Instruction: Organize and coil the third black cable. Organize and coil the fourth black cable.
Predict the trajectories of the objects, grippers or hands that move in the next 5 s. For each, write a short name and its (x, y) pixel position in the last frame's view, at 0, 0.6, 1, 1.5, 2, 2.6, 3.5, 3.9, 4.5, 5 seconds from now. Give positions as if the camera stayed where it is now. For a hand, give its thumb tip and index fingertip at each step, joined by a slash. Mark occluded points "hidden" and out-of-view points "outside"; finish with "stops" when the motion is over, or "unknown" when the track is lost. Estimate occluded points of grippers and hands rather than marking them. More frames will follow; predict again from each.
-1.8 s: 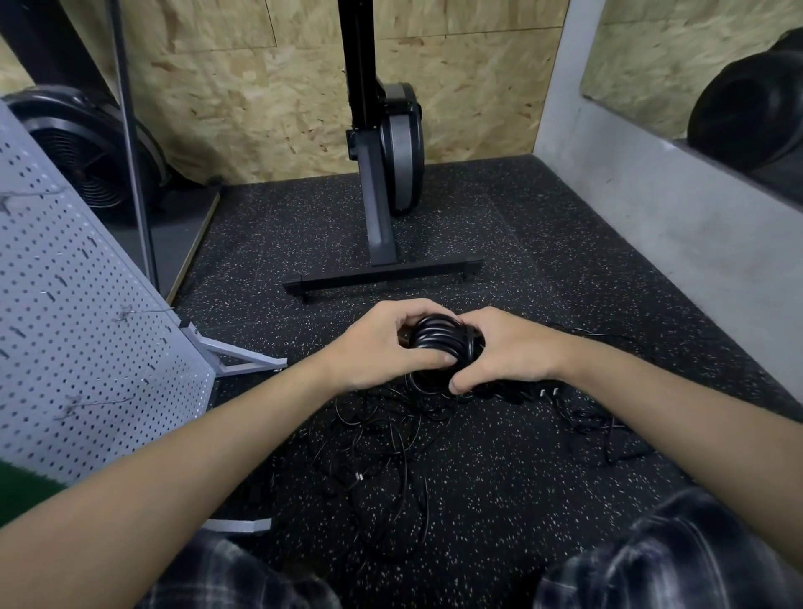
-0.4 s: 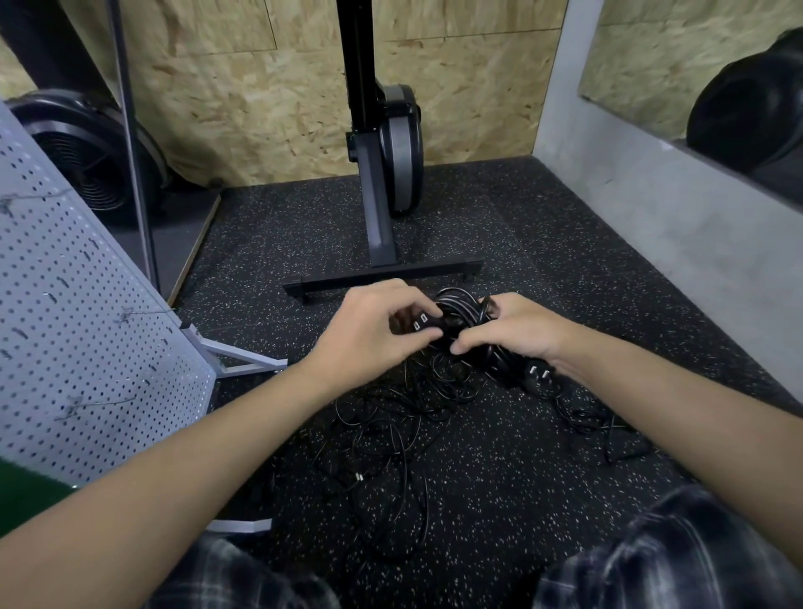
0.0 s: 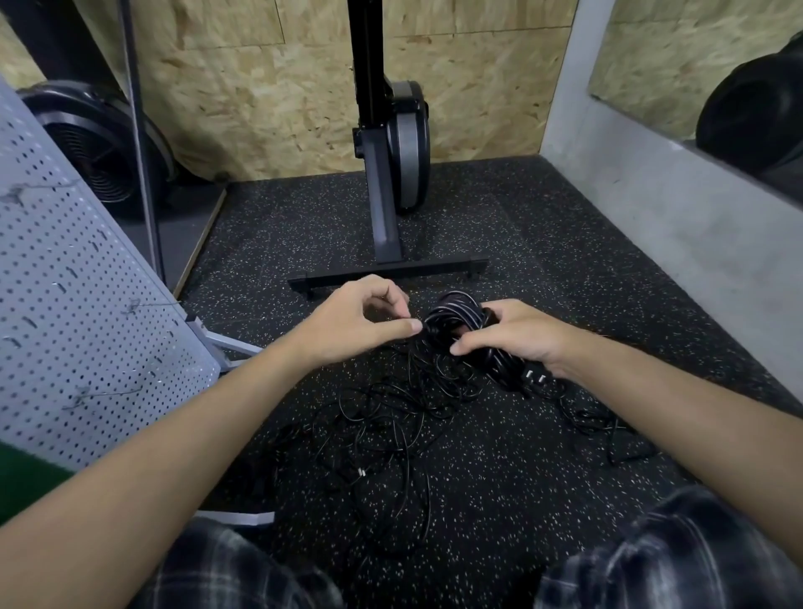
coiled black power cable: (474, 337) (400, 322) (336, 328) (261, 352) (240, 430) (256, 435) (252, 429) (252, 429) hidden hidden
long black power cable: (395, 424) (395, 424) (395, 424) (395, 424) (395, 424) (395, 424) (395, 424) (394, 430) (401, 388) (428, 366)
thin black cable with silver plug: (359, 471) (359, 471) (359, 471) (359, 471) (359, 471) (359, 471) (359, 471) (366, 461) (381, 440) (402, 412)
left hand: (420, 323)/(404, 322) (387, 331)/(388, 315) (333, 335)/(341, 327) (273, 333)/(264, 340) (253, 410)/(231, 423) (245, 417)/(238, 417) (359, 440)/(356, 409) (363, 435)/(360, 417) (400, 369)/(403, 347) (424, 334)/(428, 326)
right hand: (449, 348)/(451, 335) (381, 330)/(381, 307) (309, 289)/(315, 295) (292, 339)/(304, 314) (336, 389)/(329, 358) (395, 407)/(382, 386) (412, 407)/(397, 371) (416, 406)/(402, 375) (444, 379)/(436, 354) (433, 347)/(433, 346)

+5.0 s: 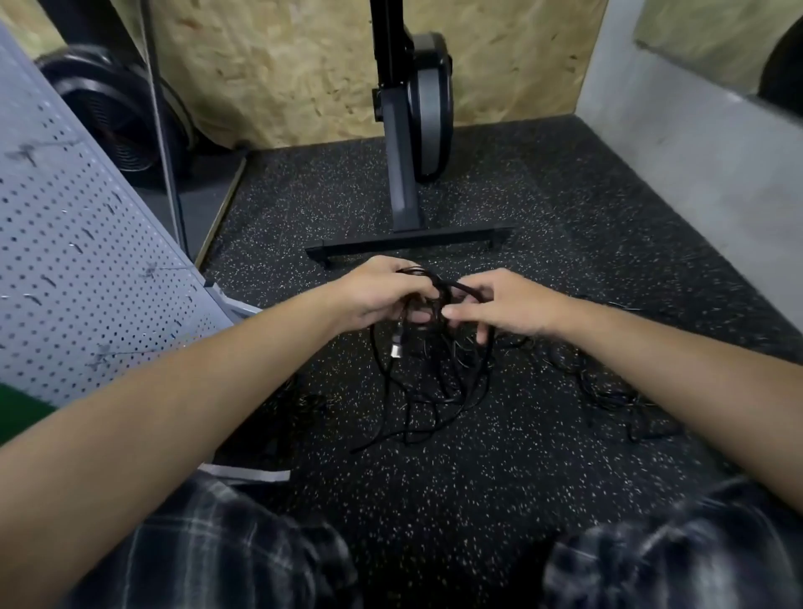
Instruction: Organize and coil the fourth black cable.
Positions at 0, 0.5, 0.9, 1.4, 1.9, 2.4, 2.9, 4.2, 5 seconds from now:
long black power cable: (439, 333) (449, 356) (450, 359) (445, 347) (466, 317) (461, 309) (471, 260) (498, 244) (472, 291)
thin black cable with silver plug: (408, 377) (440, 416) (453, 424) (533, 475) stops
left hand: (434, 298)/(439, 290) (434, 323)/(442, 327) (448, 325)/(448, 323) (419, 315)/(435, 310) (394, 275)/(432, 262) (418, 339)/(448, 331) (428, 274)/(414, 262) (476, 303)/(459, 355) (465, 277)/(441, 281)
right hand: (443, 312)/(444, 311) (472, 330)/(482, 344) (475, 338)/(483, 345) (471, 339)/(460, 319) (492, 267)/(496, 289) (490, 258)/(472, 253) (473, 240)/(455, 215) (484, 210)/(460, 239) (439, 329)/(458, 309)

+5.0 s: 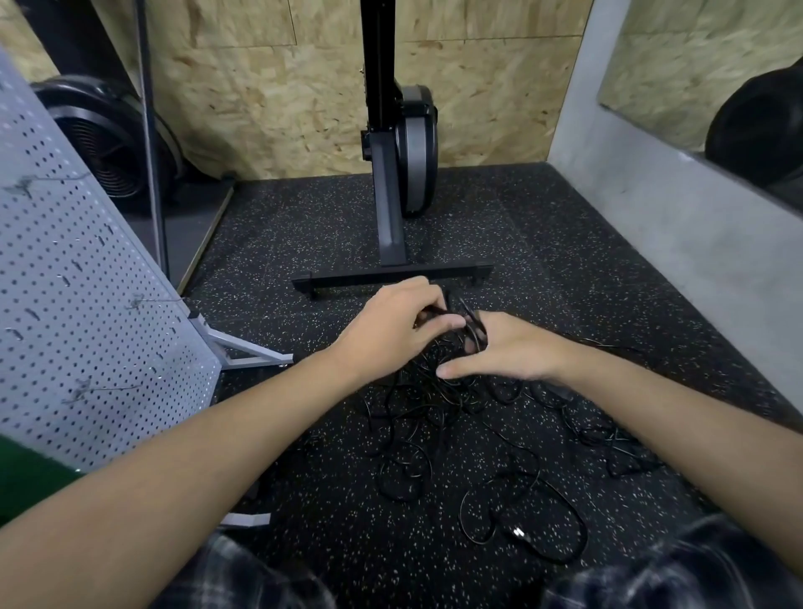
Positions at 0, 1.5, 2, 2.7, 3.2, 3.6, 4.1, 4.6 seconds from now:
long black power cable: (464, 333) (473, 311) (477, 311) (501, 292) (518, 283) (529, 294) (497, 337) (479, 348)
left hand: (459, 321)/(436, 323) (406, 299)/(421, 331) (467, 340)/(469, 361) (467, 379)/(450, 407) (458, 396)/(444, 412) (450, 394)/(433, 415) (457, 330)/(454, 336) (473, 332)/(431, 345)
right hand: (435, 370)/(451, 349) (454, 313)/(461, 329) (449, 308)/(469, 311) (474, 273)/(475, 291) (490, 273)/(494, 285) (508, 265)/(507, 295) (448, 315)/(461, 322) (461, 367)/(472, 384)

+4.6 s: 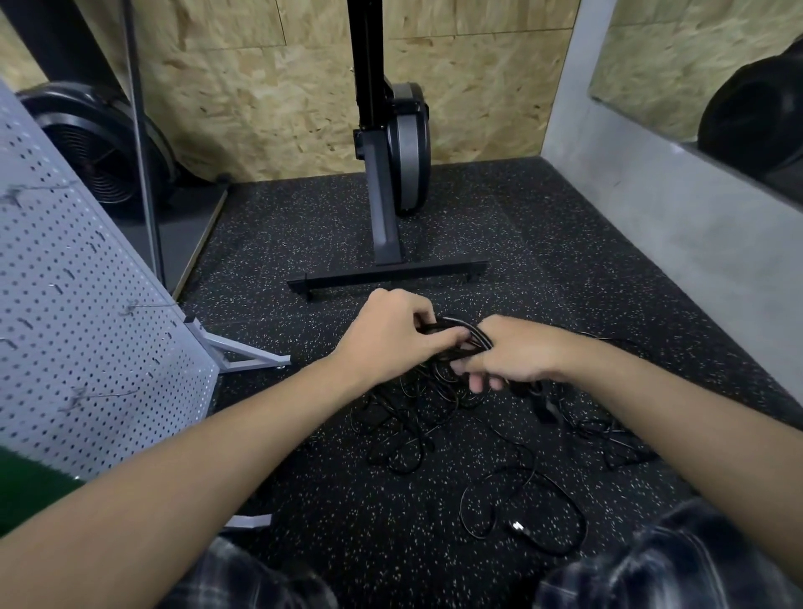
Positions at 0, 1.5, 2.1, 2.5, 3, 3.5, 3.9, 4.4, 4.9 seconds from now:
long black power cable: (470, 345) (473, 323) (529, 270) (554, 275) (498, 306) (478, 333) (526, 299) (512, 297) (487, 294)
left hand: (464, 329)/(423, 343) (471, 380)/(457, 393) (435, 385)/(433, 400) (421, 339)/(412, 360) (457, 331)/(420, 348) (450, 339)/(432, 342) (401, 360)/(399, 359) (444, 287)/(434, 318) (474, 327)/(463, 351)
right hand: (453, 364)/(464, 381) (444, 348)/(446, 341) (493, 256)/(503, 267) (512, 254)/(528, 283) (448, 295)/(454, 319) (460, 353)/(469, 366) (488, 294)/(492, 308) (463, 282)/(474, 298) (439, 305)/(450, 298)

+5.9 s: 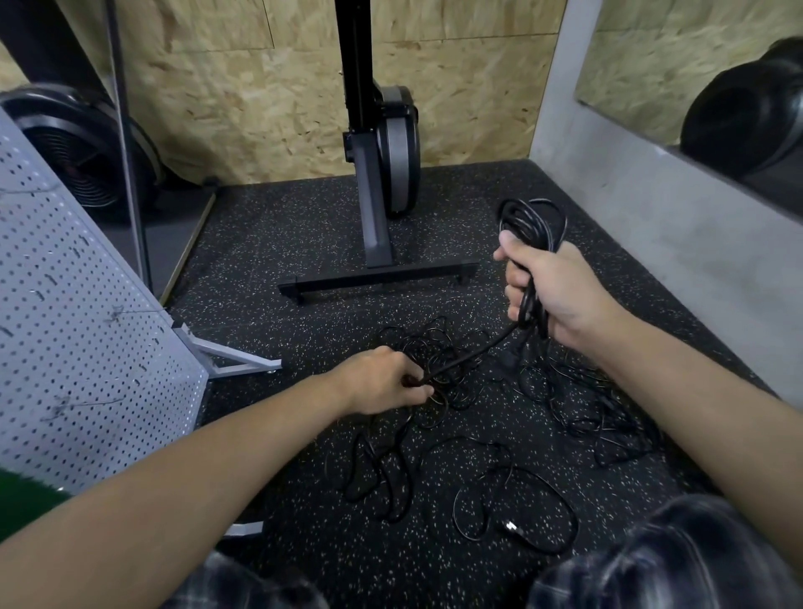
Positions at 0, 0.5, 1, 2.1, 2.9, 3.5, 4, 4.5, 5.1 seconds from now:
long black power cable: (532, 264) (530, 276) (470, 308) (485, 327) (540, 279) (481, 323) (509, 287) (509, 288) (532, 279)
left hand: (434, 389)/(417, 386) (449, 344)/(416, 360) (443, 297)/(429, 336) (441, 337)/(419, 358) (401, 347)/(397, 371) (468, 349)/(454, 367) (428, 367)/(440, 364) (390, 357)/(425, 361) (422, 374)/(412, 375)
right hand: (501, 236)/(497, 260) (492, 256)/(525, 285) (435, 354)/(439, 328) (451, 354)/(453, 343) (500, 271)/(509, 274) (434, 326)/(445, 330) (473, 271)/(474, 277) (475, 278)/(480, 279) (495, 265)/(520, 282)

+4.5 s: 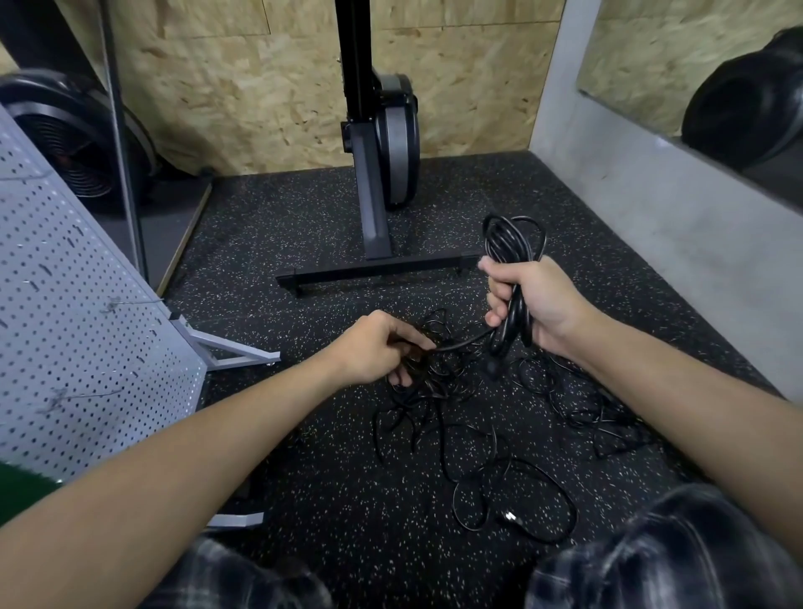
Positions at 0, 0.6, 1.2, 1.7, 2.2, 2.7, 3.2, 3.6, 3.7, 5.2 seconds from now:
long black power cable: (512, 279) (535, 270) (541, 270) (526, 278) (476, 325) (478, 331) (502, 311) (508, 313) (511, 313) (522, 276)
left hand: (391, 348)/(426, 352) (424, 365)/(413, 367) (412, 357)/(399, 360) (425, 361)/(415, 362) (447, 342)/(432, 343) (455, 337)/(433, 329) (424, 354)/(423, 347) (425, 312)/(397, 315) (417, 302)/(399, 307) (426, 328)/(423, 316)
right hand: (478, 268)/(483, 270) (498, 255)/(524, 273) (507, 258)/(532, 269) (494, 276)/(509, 283) (429, 327)/(443, 339) (462, 354)/(462, 343) (470, 314)/(474, 324) (483, 314)/(485, 320) (485, 314)/(488, 322) (491, 290)/(493, 277)

